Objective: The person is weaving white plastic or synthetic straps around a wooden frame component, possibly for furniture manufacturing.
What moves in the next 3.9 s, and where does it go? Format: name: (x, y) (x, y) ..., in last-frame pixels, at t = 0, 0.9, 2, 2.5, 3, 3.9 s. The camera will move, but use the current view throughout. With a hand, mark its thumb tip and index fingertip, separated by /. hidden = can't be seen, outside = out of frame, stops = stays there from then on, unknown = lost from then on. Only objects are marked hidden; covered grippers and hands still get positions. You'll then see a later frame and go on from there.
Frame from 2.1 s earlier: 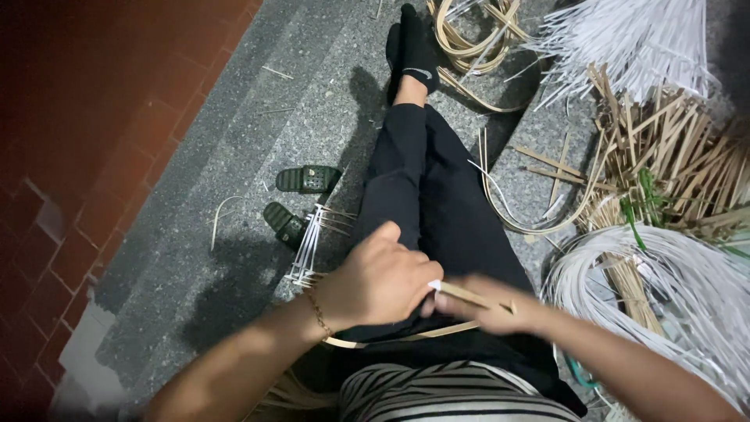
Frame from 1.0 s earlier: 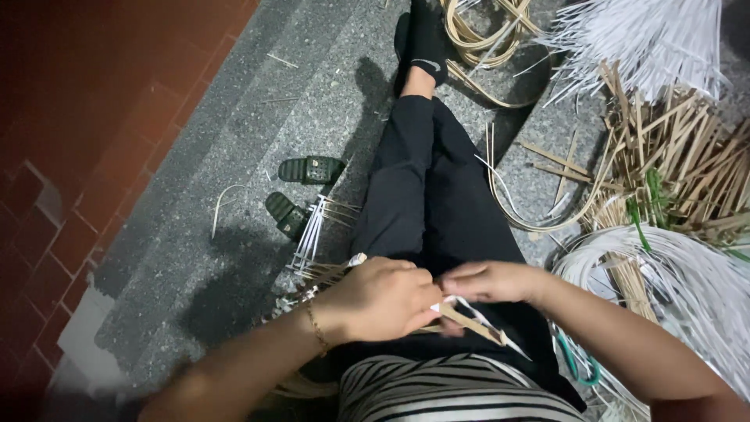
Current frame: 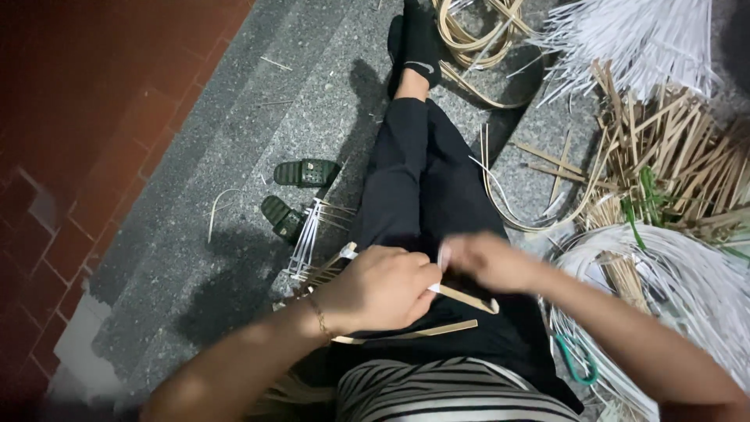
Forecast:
white plastic strap: (441, 267) (442, 267) (435, 298) (443, 286) (443, 277) (458, 304)
left hand: (434, 291)/(425, 290) (432, 297)/(423, 290) (430, 289)/(419, 289) (437, 302)/(432, 297) (439, 303)/(429, 291) (442, 317)/(438, 309)
right hand: (445, 270)/(441, 279) (457, 259)/(451, 268) (444, 318)/(429, 321) (448, 285)/(444, 297) (462, 265)/(459, 282) (457, 280)/(443, 289)

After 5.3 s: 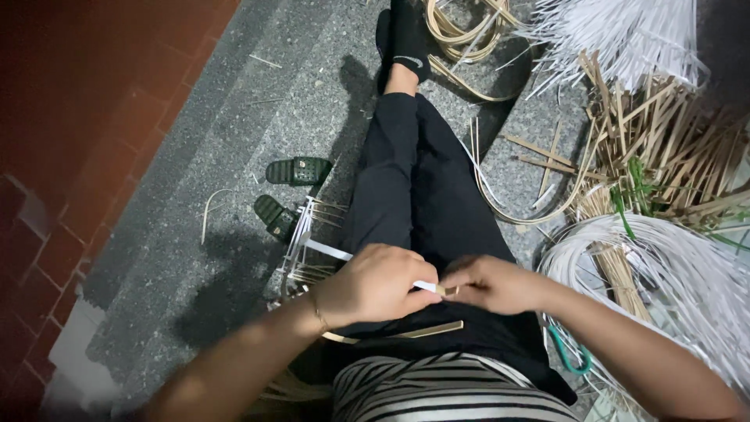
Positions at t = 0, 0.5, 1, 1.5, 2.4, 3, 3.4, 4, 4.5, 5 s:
bent wooden frame with crossbar: (348, 314) (346, 317) (341, 315) (327, 302) (348, 298) (347, 293) (348, 284) (366, 317) (370, 308) (371, 298)
white plastic strap: (429, 287) (436, 290) (435, 282) (382, 174) (395, 241) (393, 226) (392, 277) (434, 220) (436, 232) (446, 280)
left hand: (436, 304)/(431, 293) (427, 283)/(416, 280) (429, 271)/(420, 269) (410, 221)/(406, 219) (409, 257)/(418, 251) (425, 263)/(419, 257) (418, 260)/(418, 255) (424, 260)/(428, 269) (441, 278)/(437, 271) (432, 268)/(435, 258)
right hand: (446, 298)/(441, 300) (453, 307)/(452, 317) (452, 309)/(440, 310) (466, 301)/(477, 291) (421, 277)/(412, 268) (417, 280)/(412, 278) (426, 278)/(423, 264) (438, 273)/(434, 276) (432, 226)/(437, 242) (469, 307)/(447, 284)

